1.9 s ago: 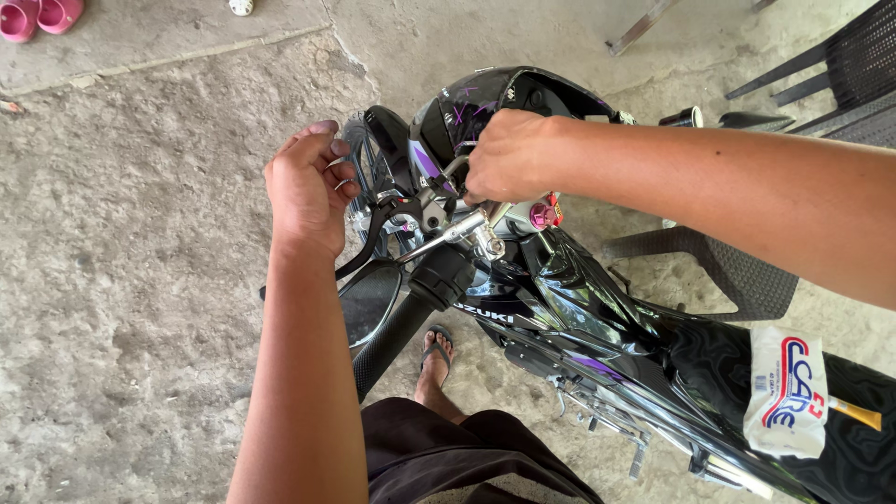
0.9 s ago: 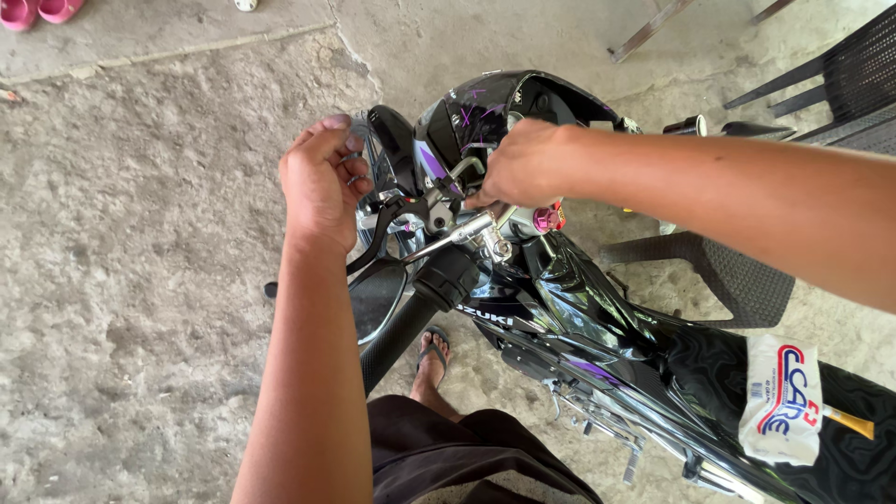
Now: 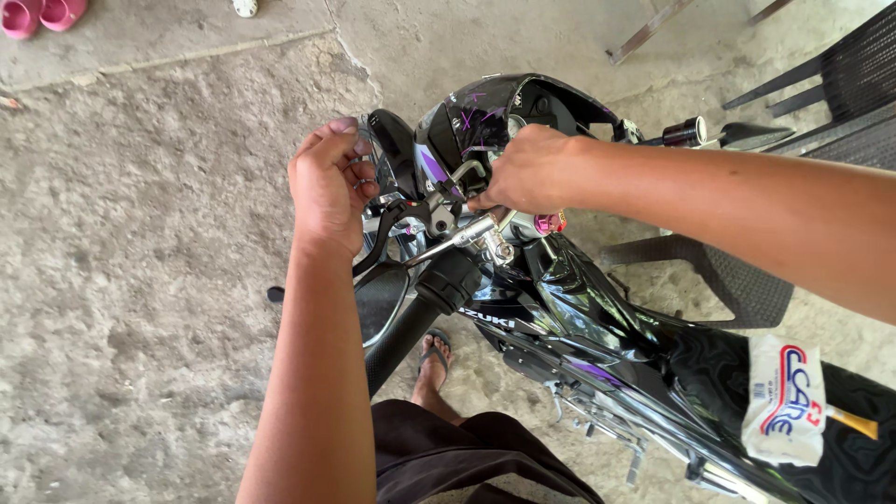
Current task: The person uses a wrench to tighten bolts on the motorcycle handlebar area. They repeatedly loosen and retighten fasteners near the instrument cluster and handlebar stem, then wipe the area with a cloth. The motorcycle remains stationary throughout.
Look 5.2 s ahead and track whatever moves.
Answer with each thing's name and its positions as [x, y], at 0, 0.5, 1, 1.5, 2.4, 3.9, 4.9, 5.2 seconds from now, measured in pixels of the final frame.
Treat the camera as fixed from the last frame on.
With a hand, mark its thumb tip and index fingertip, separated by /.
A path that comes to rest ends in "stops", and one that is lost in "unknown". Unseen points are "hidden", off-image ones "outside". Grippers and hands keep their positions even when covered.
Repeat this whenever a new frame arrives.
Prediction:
left hand: [347, 131]/[353, 124] [364, 128]/[368, 122] [368, 129]/[373, 118] [372, 131]/[376, 117] [366, 130]/[371, 116] stops
right hand: [503, 194]/[468, 208] [531, 186]/[481, 204] [522, 190]/[478, 206] [502, 196]/[464, 207] [536, 193]/[483, 205] [524, 189]/[481, 208] [494, 196]/[464, 209] [497, 196]/[472, 201]

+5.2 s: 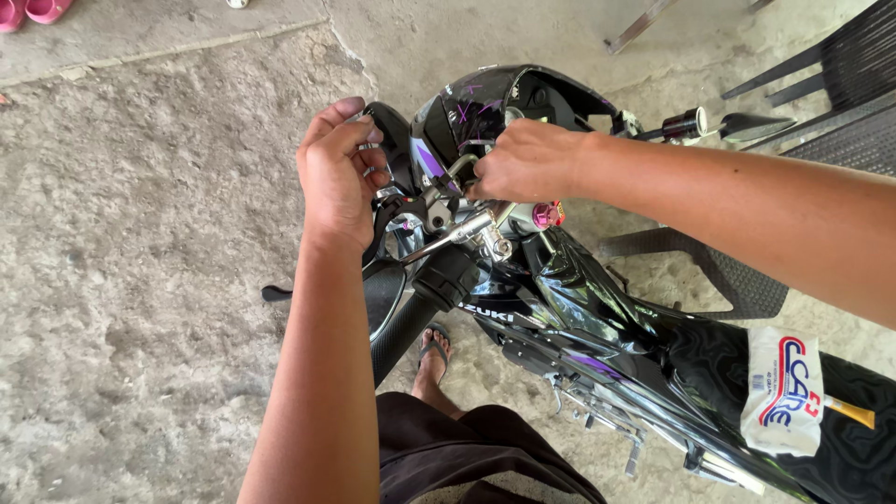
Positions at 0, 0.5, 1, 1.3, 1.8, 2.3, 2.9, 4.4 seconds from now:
left hand: [361, 123]/[361, 103] [368, 121]/[368, 98] [383, 114]/[389, 94] [383, 105]/[389, 85] [386, 107]/[393, 90] [366, 113]/[372, 92] stops
right hand: [496, 189]/[470, 194] [527, 166]/[499, 167] [492, 177]/[495, 170] [501, 166]/[503, 169] [477, 184]/[472, 175] [497, 184]/[484, 189] [500, 190]/[486, 199] [494, 174]/[478, 179]

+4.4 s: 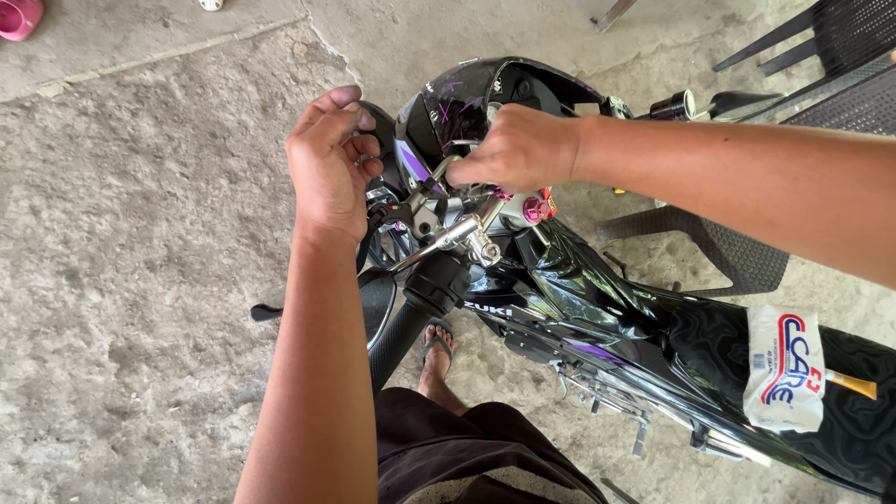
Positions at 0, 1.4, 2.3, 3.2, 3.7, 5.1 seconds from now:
small white cleaning wad: hidden hidden hidden [514, 162] [464, 197] [614, 202]
left hand: [348, 113]/[356, 92] [343, 111]/[344, 87] [344, 106]/[344, 85] [363, 78]/[369, 56] [388, 81]/[395, 59] [630, 204]/[621, 197]
right hand: [485, 169]/[469, 175] [504, 186]/[482, 181] [497, 184]/[480, 181] [527, 163]/[509, 150] [497, 209]/[469, 199] [624, 220]/[610, 203]

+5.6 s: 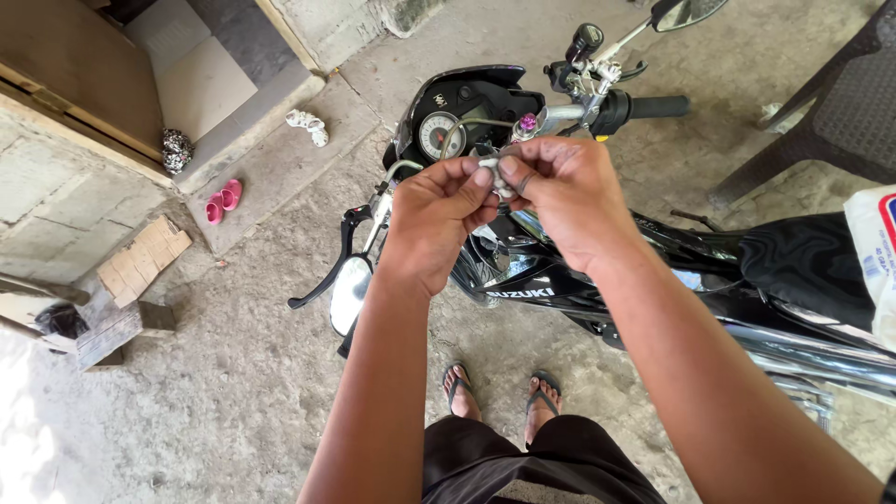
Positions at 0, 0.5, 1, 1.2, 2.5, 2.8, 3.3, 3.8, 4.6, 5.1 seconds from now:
small white cleaning wad: [496, 171] [448, 155] [438, 185] [428, 197] hidden hidden hidden hidden hidden hidden
left hand: [482, 173]/[487, 172] [403, 178]/[409, 170] [354, 276]/[345, 265] [364, 276]/[344, 259] [392, 263]/[370, 250] stops
right hand: [504, 163]/[498, 168] [459, 148]/[451, 146] [447, 179]/[440, 187] [432, 195]/[438, 198] [447, 196]/[464, 204] [442, 202]/[454, 204] [445, 193]/[458, 191] [442, 192]/[465, 190] [444, 191]/[469, 193] [448, 196]/[470, 199]

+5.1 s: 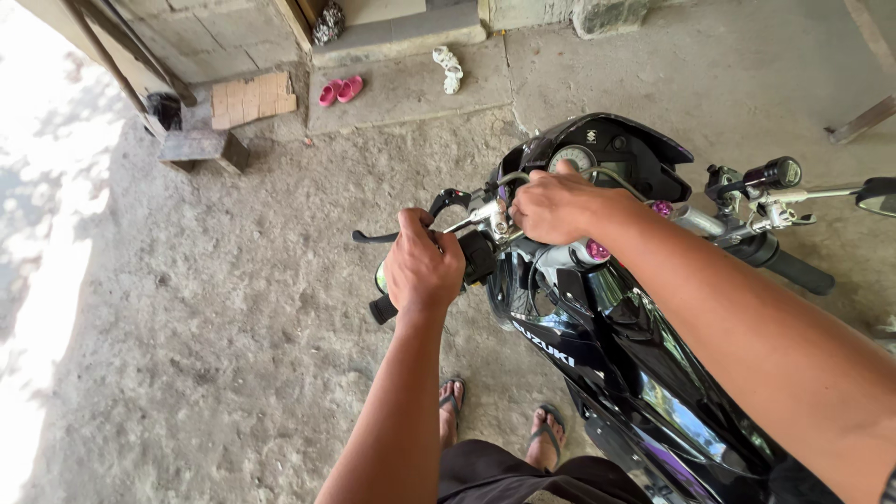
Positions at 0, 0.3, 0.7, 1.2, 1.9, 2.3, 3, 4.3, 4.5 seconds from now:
left hand: [439, 236]/[422, 222] [438, 236]/[421, 221] [438, 235]/[421, 220] [438, 236]/[422, 221] [438, 238]/[422, 223] [441, 236]/[423, 222] [441, 237]/[425, 223] [451, 247]/[436, 230] [455, 249]/[440, 231]

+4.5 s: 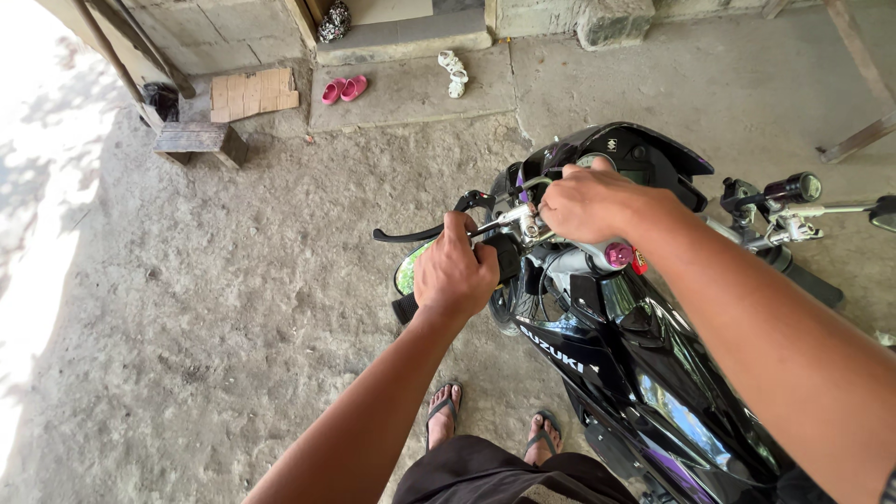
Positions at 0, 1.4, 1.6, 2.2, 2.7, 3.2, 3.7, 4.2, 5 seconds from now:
right hand: [549, 211]/[566, 225] [558, 221]/[570, 237] [557, 222]/[567, 237] [559, 221]/[568, 233] [559, 216]/[564, 228] [560, 217]/[570, 231] stops

